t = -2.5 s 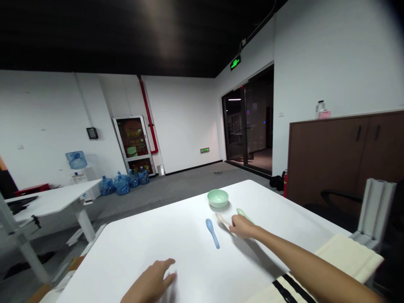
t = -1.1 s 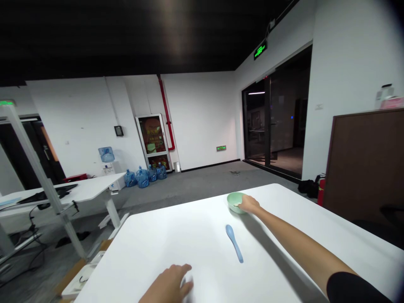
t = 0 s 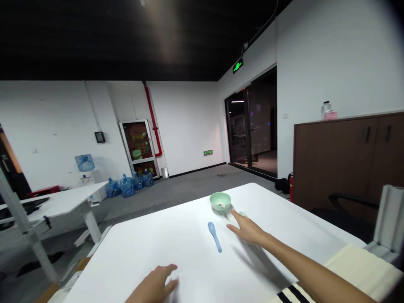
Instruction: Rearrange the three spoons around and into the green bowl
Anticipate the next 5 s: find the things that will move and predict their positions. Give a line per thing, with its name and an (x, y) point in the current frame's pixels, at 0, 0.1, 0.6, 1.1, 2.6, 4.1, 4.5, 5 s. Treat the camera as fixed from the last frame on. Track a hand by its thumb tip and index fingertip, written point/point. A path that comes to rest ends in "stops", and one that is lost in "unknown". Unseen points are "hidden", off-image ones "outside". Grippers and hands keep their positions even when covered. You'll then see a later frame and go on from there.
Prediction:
beige spoon: (222, 205) (222, 205) (222, 205) (222, 205) (222, 205) (220, 201) (235, 197) (244, 208)
right hand: (229, 225)/(230, 210) (230, 225)/(231, 210) (230, 228)/(231, 213) (230, 229)/(231, 216) (224, 197)/(227, 198) (221, 201)/(224, 199) (239, 202)/(243, 205) (248, 214)/(253, 218)

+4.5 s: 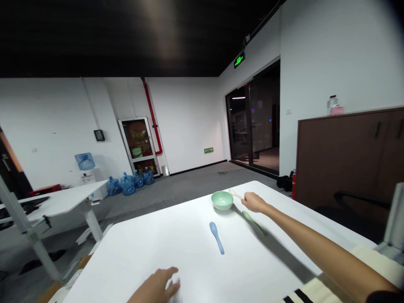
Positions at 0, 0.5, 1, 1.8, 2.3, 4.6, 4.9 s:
beige spoon: (237, 196) (248, 208) (252, 210) (257, 215) stops
green spoon: (252, 222) (252, 222) (252, 222) (252, 222) (252, 222) (242, 228) (242, 229)
right hand: (242, 201)/(246, 204) (252, 213)/(257, 218) (256, 215)/(260, 219) (265, 221)/(265, 221) (265, 223)/(265, 222) (241, 223)/(248, 227) (239, 211)/(242, 205)

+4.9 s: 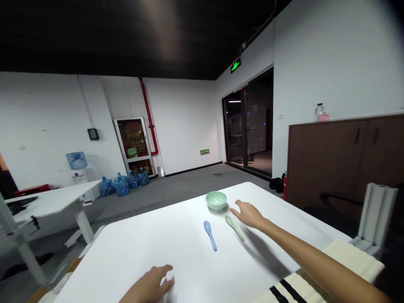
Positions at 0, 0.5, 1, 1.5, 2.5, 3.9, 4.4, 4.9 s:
right hand: (232, 210)/(235, 205) (231, 225)/(231, 208) (232, 225)/(231, 211) (231, 226)/(231, 214) (247, 208)/(253, 212) (254, 222)/(255, 220) (252, 220)/(253, 219) (251, 220)/(252, 220)

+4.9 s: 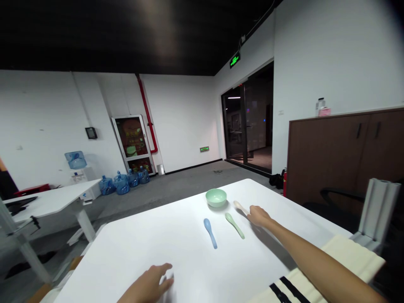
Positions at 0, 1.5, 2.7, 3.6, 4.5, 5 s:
beige spoon: (243, 210) (217, 201) (217, 201) (215, 200) (213, 222) (215, 228)
right hand: (250, 217)/(251, 216) (219, 202)/(221, 200) (227, 212)/(229, 208) (218, 202)/(220, 200) (220, 226)/(222, 228) (220, 232)/(223, 232)

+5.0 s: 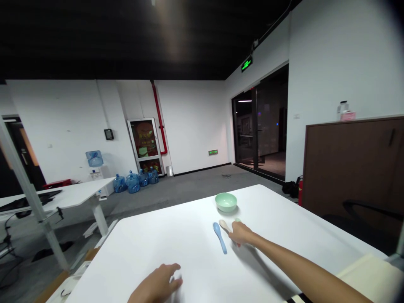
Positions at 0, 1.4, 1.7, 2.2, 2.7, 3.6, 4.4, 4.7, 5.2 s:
blue spoon: (220, 237) (220, 237) (220, 237) (219, 236) (216, 228) (253, 220) stops
right hand: (231, 237)/(234, 237) (228, 236)/(231, 236) (221, 237)/(222, 232) (223, 242)/(220, 237) (220, 232)/(224, 234) (257, 223)/(259, 225) (258, 225)/(259, 225) (259, 226)/(259, 226) (260, 228)/(259, 227)

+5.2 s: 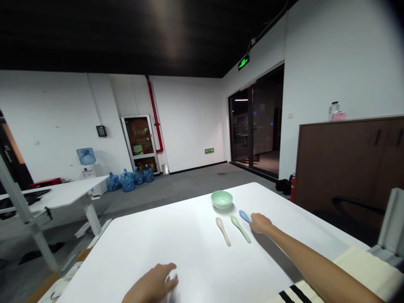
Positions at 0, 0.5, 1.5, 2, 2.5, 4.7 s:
right hand: (254, 225)/(254, 224) (247, 218)/(251, 221) (247, 222)/(250, 223) (247, 221)/(250, 223) (235, 218)/(241, 219) (225, 236)/(224, 229)

